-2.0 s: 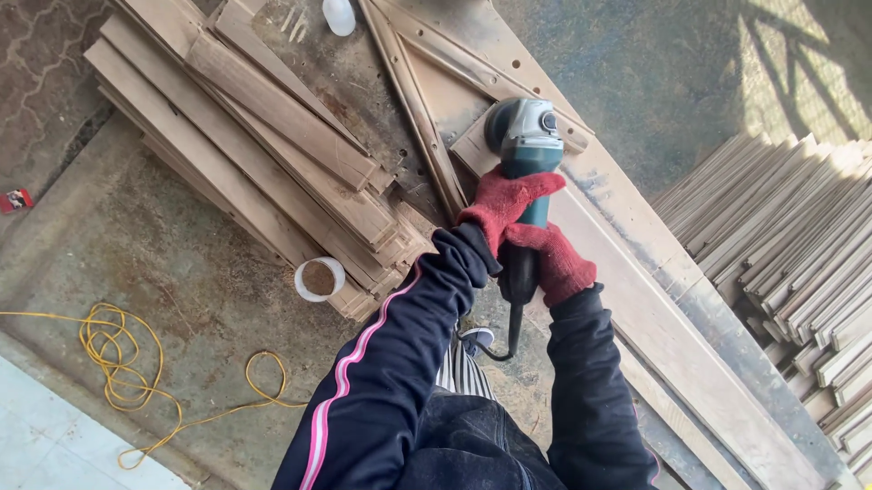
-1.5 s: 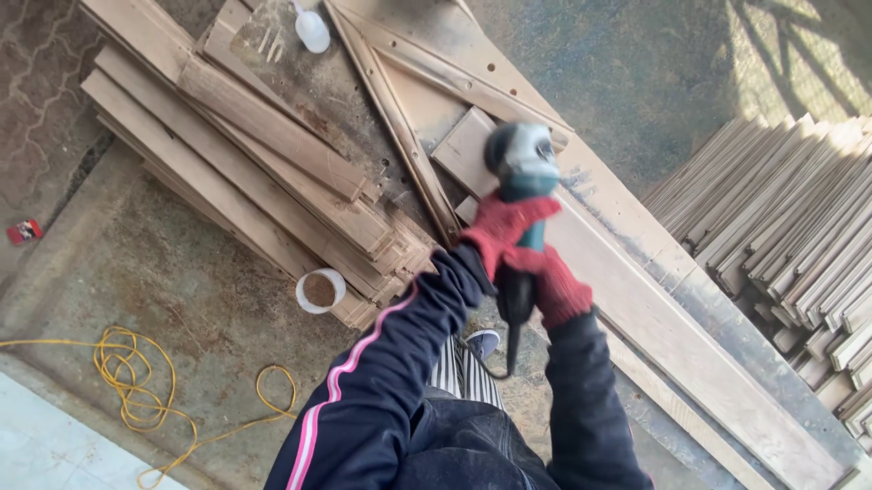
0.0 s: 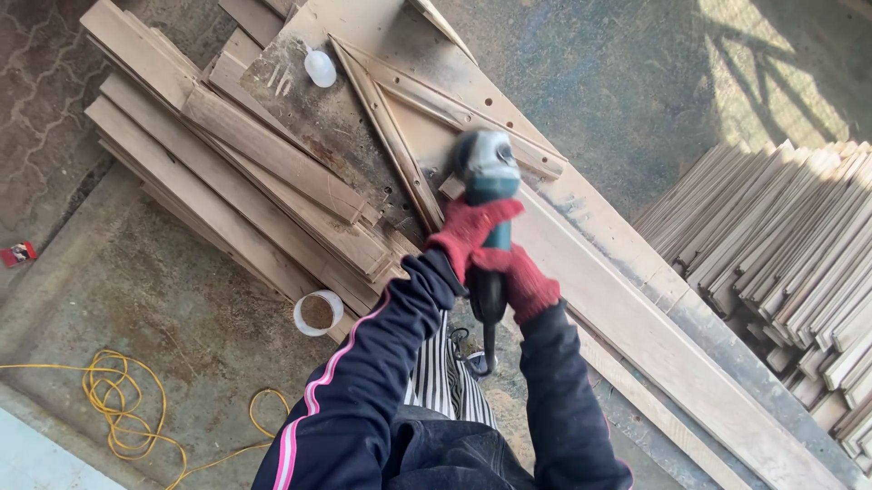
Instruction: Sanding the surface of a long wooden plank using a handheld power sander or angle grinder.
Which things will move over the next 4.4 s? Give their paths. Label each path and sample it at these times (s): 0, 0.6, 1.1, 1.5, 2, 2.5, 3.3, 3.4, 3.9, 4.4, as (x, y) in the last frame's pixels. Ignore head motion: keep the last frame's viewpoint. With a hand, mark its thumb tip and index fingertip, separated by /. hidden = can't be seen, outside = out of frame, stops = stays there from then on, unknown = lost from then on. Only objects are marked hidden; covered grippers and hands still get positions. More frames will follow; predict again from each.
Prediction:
left hand: (523, 208)/(501, 195) (599, 318)/(582, 291) (511, 231)/(488, 219) (663, 377)/(643, 346) (535, 259)/(521, 244) (578, 297)/(589, 311) (607, 308)/(580, 287) (607, 309)/(580, 290) (621, 341)/(605, 324) (652, 390)/(634, 361)
right hand: (470, 258)/(468, 250) (557, 355)/(543, 335) (463, 285)/(466, 277) (597, 394)/(591, 381) (490, 292)/(493, 286) (607, 374)/(605, 366) (576, 350)/(573, 343) (575, 349)/(572, 343) (586, 374)/(584, 368) (612, 410)/(609, 401)

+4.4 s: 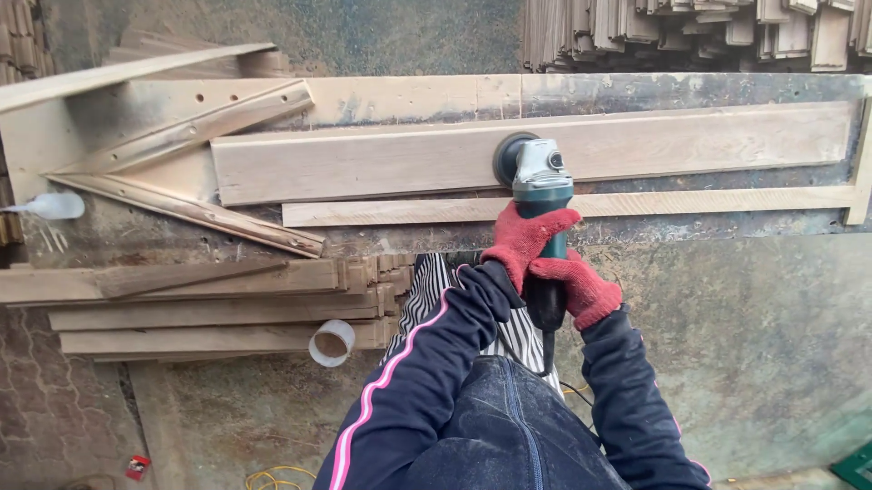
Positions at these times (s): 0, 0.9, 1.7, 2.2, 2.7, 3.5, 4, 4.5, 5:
left hand: (564, 212)/(541, 198) (458, 214)/(442, 214) (507, 198)/(485, 190) (515, 196)/(512, 188) (480, 190)/(460, 184) (515, 190)/(496, 186) (492, 189)/(480, 185) (499, 191)/(482, 187) (565, 213)/(543, 196)
right hand: (522, 265)/(525, 256) (434, 279)/(443, 267) (463, 261)/(468, 253) (484, 249)/(488, 241) (440, 254)/(444, 243) (468, 253)/(472, 243) (459, 257)/(462, 244) (457, 256)/(462, 245) (515, 259)/(513, 250)

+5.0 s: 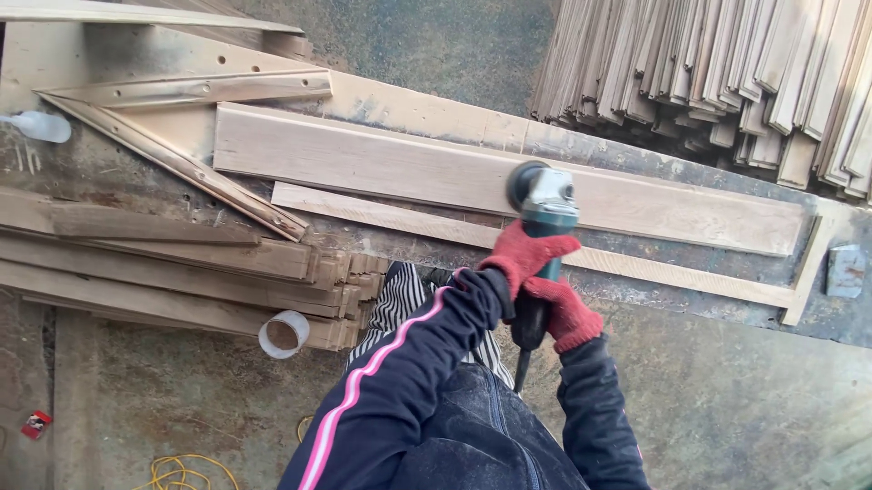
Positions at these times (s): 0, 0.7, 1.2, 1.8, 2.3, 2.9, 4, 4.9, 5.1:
left hand: (572, 245)/(551, 225) (541, 238)/(518, 223) (549, 245)/(526, 224) (613, 246)/(593, 227) (443, 197)/(427, 189) (268, 152)/(262, 157) (449, 204)/(438, 191) (443, 203)/(430, 190) (552, 253)/(536, 230)
right hand: (517, 281)/(515, 271) (483, 288)/(487, 279) (489, 285)/(490, 274) (561, 282)/(558, 274) (393, 257)/(402, 246) (218, 225)/(240, 222) (413, 256)/(415, 247) (387, 255)/(397, 245) (516, 287)/(513, 280)

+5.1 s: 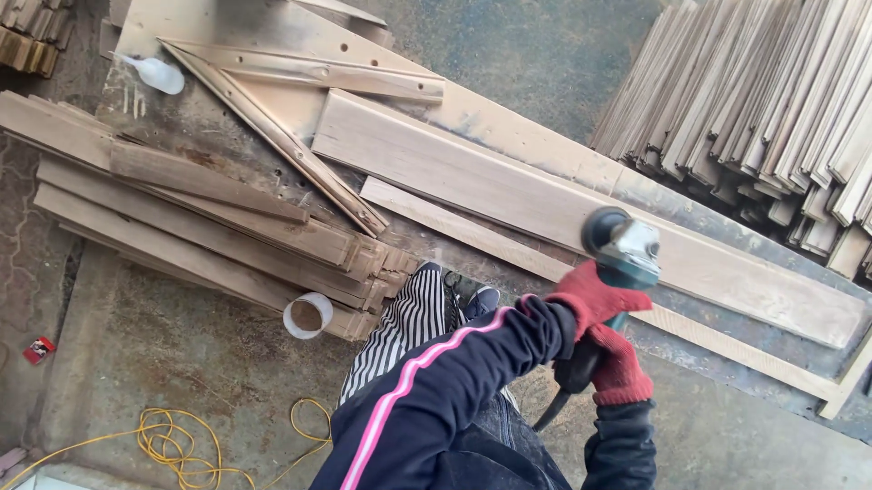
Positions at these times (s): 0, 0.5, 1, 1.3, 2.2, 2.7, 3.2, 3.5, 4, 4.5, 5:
left hand: (644, 303)/(618, 274) (529, 233)/(509, 216) (390, 164)/(371, 161) (537, 242)/(520, 226) (536, 262)/(511, 241) (510, 231)/(488, 219) (475, 200)/(455, 192) (538, 228)/(521, 216) (594, 265)/(572, 245) (400, 164)/(385, 166) (619, 290)/(594, 265)
right hand: (585, 325)/(580, 317) (473, 277)/(475, 266) (355, 227)/(367, 224) (479, 291)/(483, 282) (473, 310)/(480, 298) (470, 288)/(474, 283) (440, 262)/(447, 256) (499, 275)/(505, 274) (543, 303)/(543, 297) (370, 226)/(382, 219) (571, 321)/(572, 312)

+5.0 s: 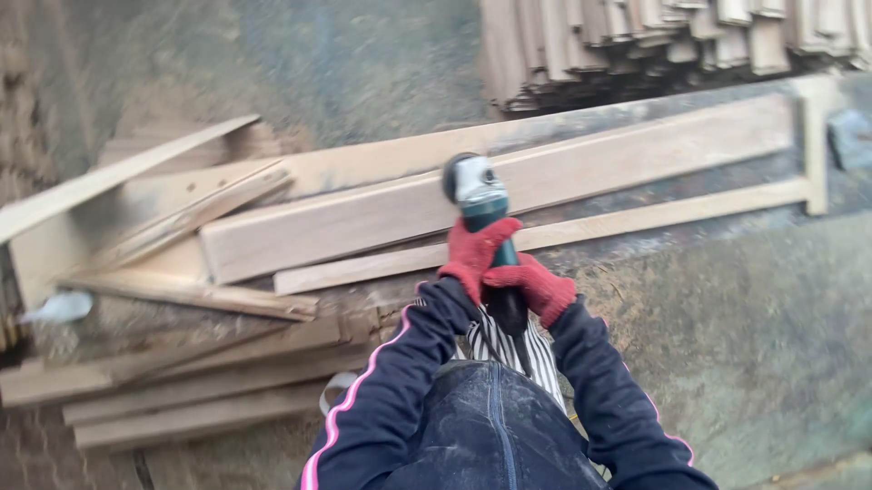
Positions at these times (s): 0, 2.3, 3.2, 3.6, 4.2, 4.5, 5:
right hand: (479, 281)/(483, 271) (822, 424)/(798, 374) (818, 382)/(786, 338) (777, 331)/(754, 316) (760, 396)/(728, 348) (706, 355)/(675, 314) (497, 333)/(479, 291)

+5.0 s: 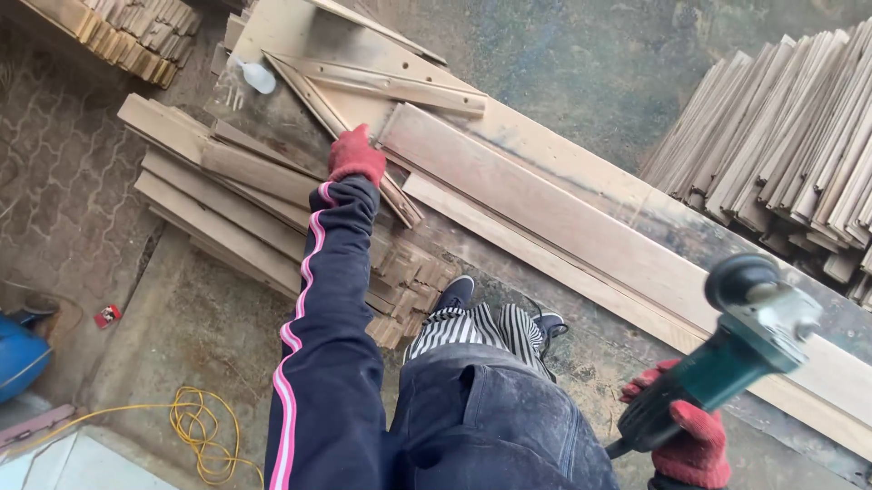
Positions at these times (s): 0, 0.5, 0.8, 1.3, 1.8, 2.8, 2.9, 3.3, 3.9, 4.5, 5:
left hand: (372, 157)/(368, 137) (433, 193)/(422, 176) (576, 288)/(566, 271) (552, 257)/(541, 247) (466, 197)/(461, 196) (654, 321)/(638, 303) (678, 342)/(659, 321) (617, 286)/(602, 273) (421, 173)/(420, 174) (426, 192)/(427, 194) (425, 205)/(425, 203)
right hand: (677, 412)/(663, 365) (537, 336)/(528, 308) (514, 332)/(523, 303) (498, 314)/(509, 293) (422, 248)/(433, 237) (597, 346)/(599, 340) (622, 363)/(623, 357) (568, 317)/(572, 312) (376, 215)/(389, 216) (381, 240)/(396, 237) (376, 254)/(389, 252)

